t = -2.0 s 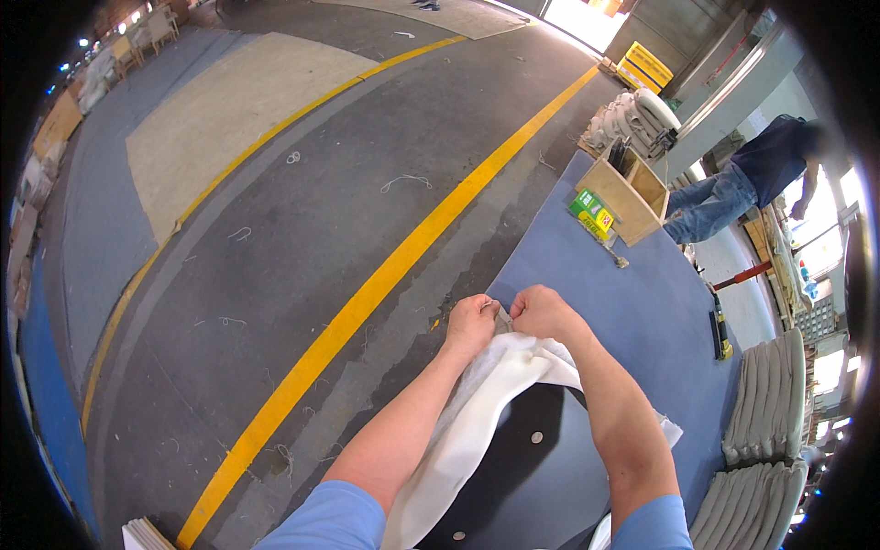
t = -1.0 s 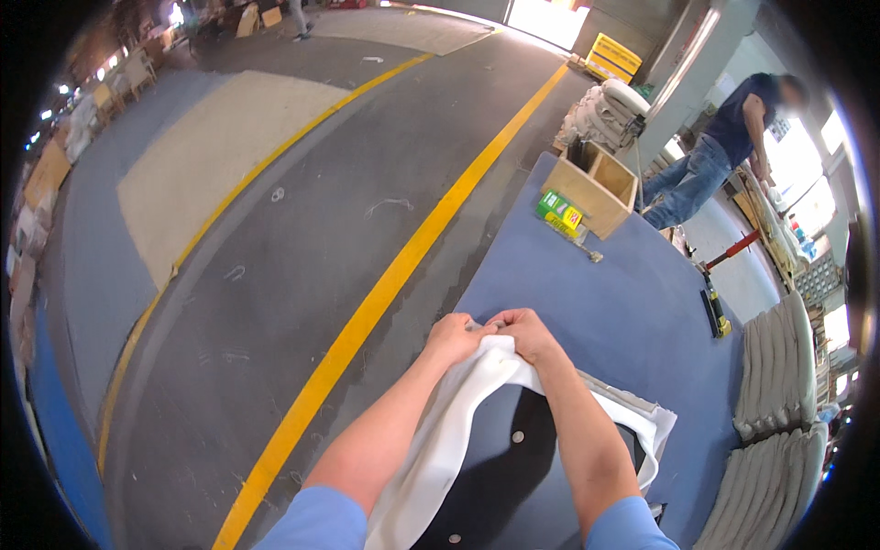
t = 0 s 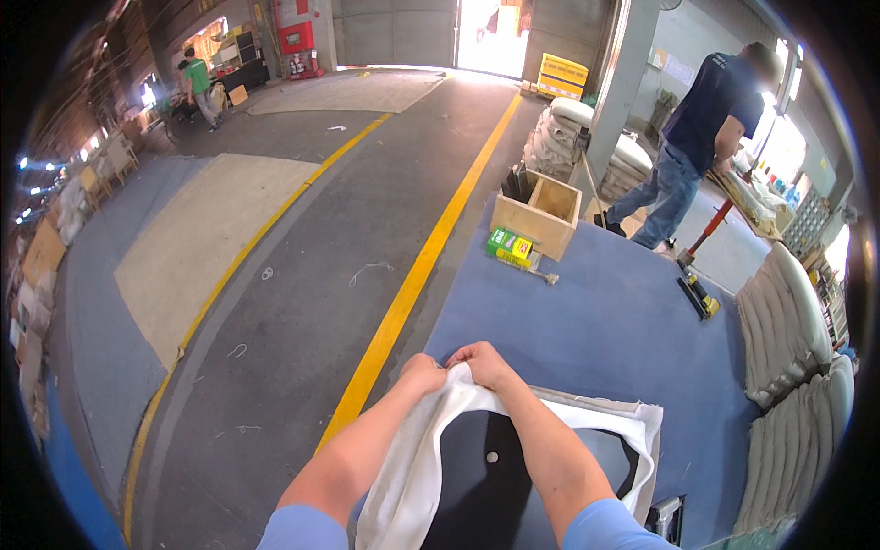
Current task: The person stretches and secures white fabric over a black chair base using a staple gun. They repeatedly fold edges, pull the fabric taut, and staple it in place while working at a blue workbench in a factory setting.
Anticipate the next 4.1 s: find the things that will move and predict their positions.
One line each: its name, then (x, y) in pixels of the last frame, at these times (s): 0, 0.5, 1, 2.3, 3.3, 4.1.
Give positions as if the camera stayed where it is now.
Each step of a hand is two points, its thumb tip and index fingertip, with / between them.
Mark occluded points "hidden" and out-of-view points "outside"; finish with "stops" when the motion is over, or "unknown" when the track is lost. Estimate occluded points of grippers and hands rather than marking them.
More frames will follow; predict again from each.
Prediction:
left hand: (448, 374)/(436, 375) (446, 378)/(440, 375) (444, 379)/(446, 376) (444, 395)/(449, 383) (436, 409)/(445, 393) (449, 400)/(454, 386)
right hand: (447, 370)/(448, 368) (453, 372)/(448, 368) (467, 379)/(461, 377) (481, 386)/(464, 382) stops

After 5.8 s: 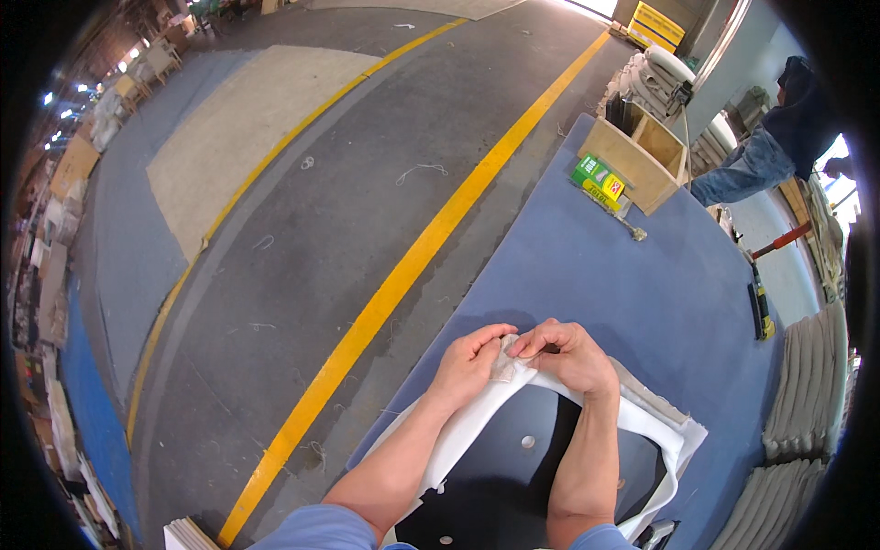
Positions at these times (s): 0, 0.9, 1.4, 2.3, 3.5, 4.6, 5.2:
black chair seat with white padding and fabric cover: (533, 488) (532, 474) (529, 472) (539, 474) (528, 483) (527, 470) outside
silver pneumatic staple gun: (656, 535) (656, 535) (656, 535) (656, 541) (551, 412) (600, 496) outside
left hand: (496, 339)/(511, 332) (510, 318)/(507, 327) (513, 317)/(508, 322) (526, 322)/(521, 323) (522, 333)/(518, 322) (510, 337)/(501, 313) unknown
right hand: (529, 364)/(525, 359) (513, 350)/(506, 349) (651, 483)/(650, 478) (646, 537)/(658, 536) (533, 355)/(537, 343) (571, 447)/(597, 391) (649, 533)/(680, 519)

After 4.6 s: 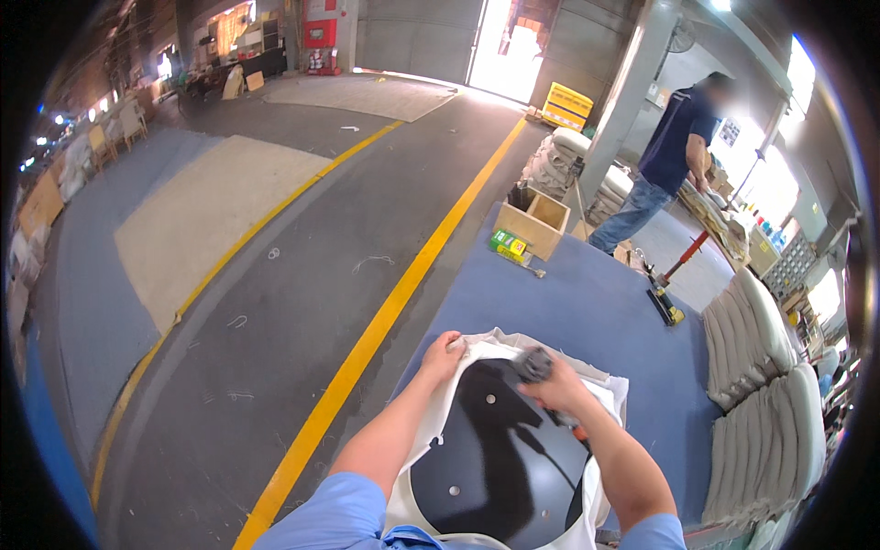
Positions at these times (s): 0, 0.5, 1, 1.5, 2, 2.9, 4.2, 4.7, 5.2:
black chair seat with white padding and fabric cover: (506, 451) (532, 473) (532, 473) (532, 473) (536, 476) (529, 467) (518, 459) (531, 458) (526, 454)
silver pneumatic staple gun: (545, 382) (647, 503) stops
right hand: (526, 391)/(533, 358) (637, 496)/(660, 475) (612, 519)/(636, 503) (605, 529)/(628, 515) (583, 530)/(586, 521) (588, 533)/(584, 529) (605, 422)/(602, 419) (614, 422)/(607, 427) (608, 418)/(603, 424)

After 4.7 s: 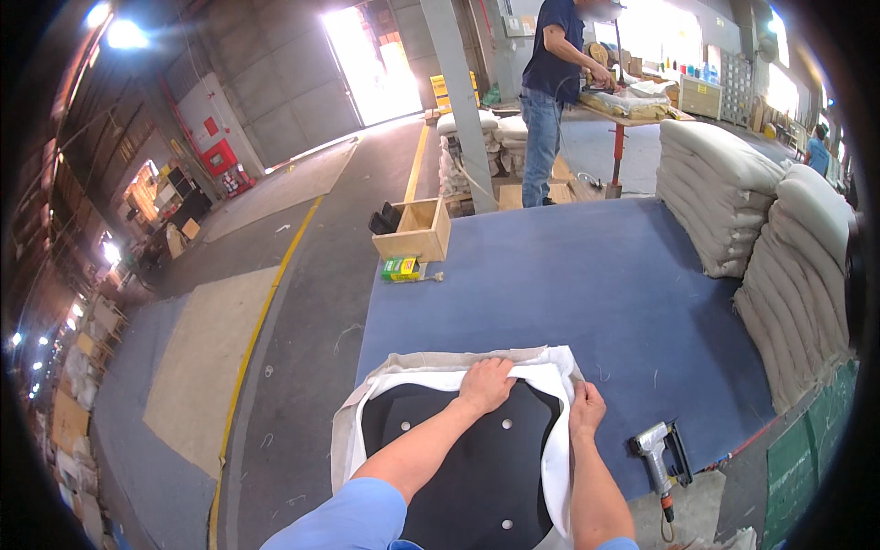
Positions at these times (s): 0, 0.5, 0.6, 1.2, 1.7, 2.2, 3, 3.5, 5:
left hand: (513, 378)/(508, 367) (508, 377)/(505, 358) (518, 373)/(516, 351) (546, 372)/(553, 368) (546, 376)/(541, 377) (534, 350)/(531, 333) (536, 359)/(537, 359) (535, 355)/(533, 357) (535, 351)/(536, 350)
right hand: (580, 381)/(577, 388) (574, 378)/(574, 386) (565, 370)/(565, 376) (556, 356)/(557, 360) (553, 349)/(552, 358) (552, 346)/(550, 355) (558, 348)/(555, 356) (556, 351)/(558, 349) (550, 353)/(548, 344)

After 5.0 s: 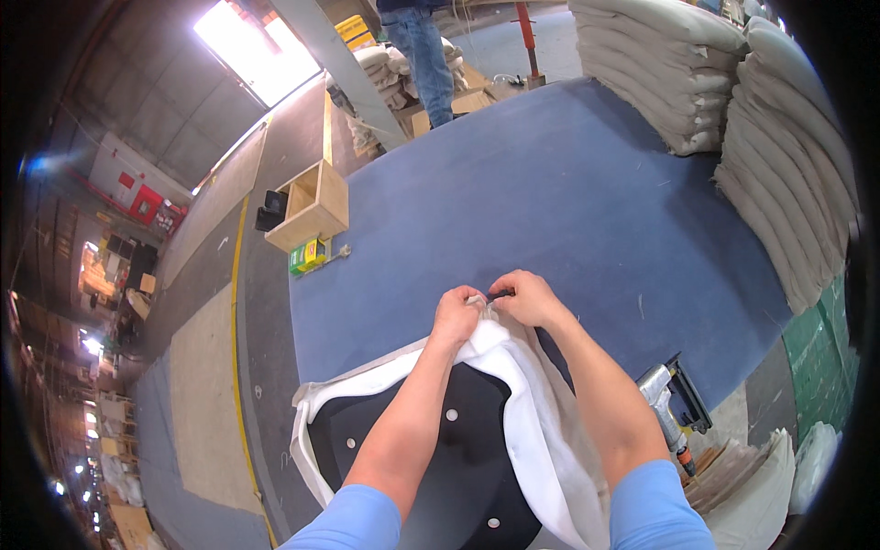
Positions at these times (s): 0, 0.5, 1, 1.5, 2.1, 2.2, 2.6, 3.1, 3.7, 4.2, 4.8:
left hand: (481, 302)/(483, 299) (480, 302)/(481, 299) (482, 302)/(482, 300) (482, 302)/(483, 300) (481, 302)/(483, 300) (483, 302)/(484, 300) (484, 299)/(486, 295) (485, 298)/(488, 294) (492, 305)/(484, 305) (493, 316)/(483, 310) (484, 317)/(478, 313)
right hand: (497, 303)/(493, 291) (492, 312)/(491, 302) (494, 312)/(491, 301) (496, 312)/(491, 302) (494, 315)/(491, 302) (494, 315)/(493, 302) (493, 314)/(494, 303) (489, 314)/(496, 303) (489, 310)/(495, 310) stops

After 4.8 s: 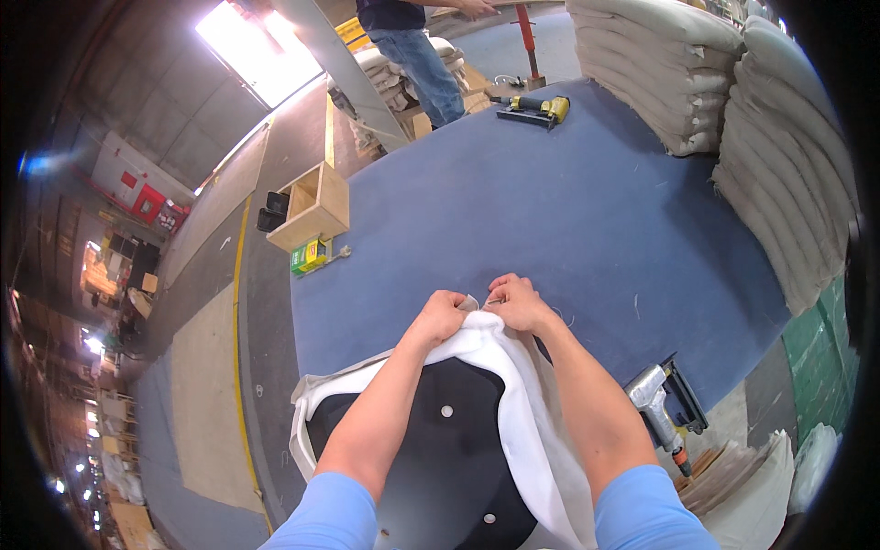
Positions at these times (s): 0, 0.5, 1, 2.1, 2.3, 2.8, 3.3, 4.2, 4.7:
black chair seat with white padding and fabric cover: (422, 470) (422, 471) (422, 468) (435, 451) stops
left hand: (482, 316)/(476, 312) (472, 312)/(475, 310) (476, 311)/(475, 310) (460, 334)/(479, 323) (456, 339)/(477, 325) (465, 335)/(476, 325) (467, 331)/(480, 323) stops
right hand: (481, 311)/(488, 310) (480, 321)/(486, 314) (492, 318)/(493, 314) (501, 340)/(494, 330) stops

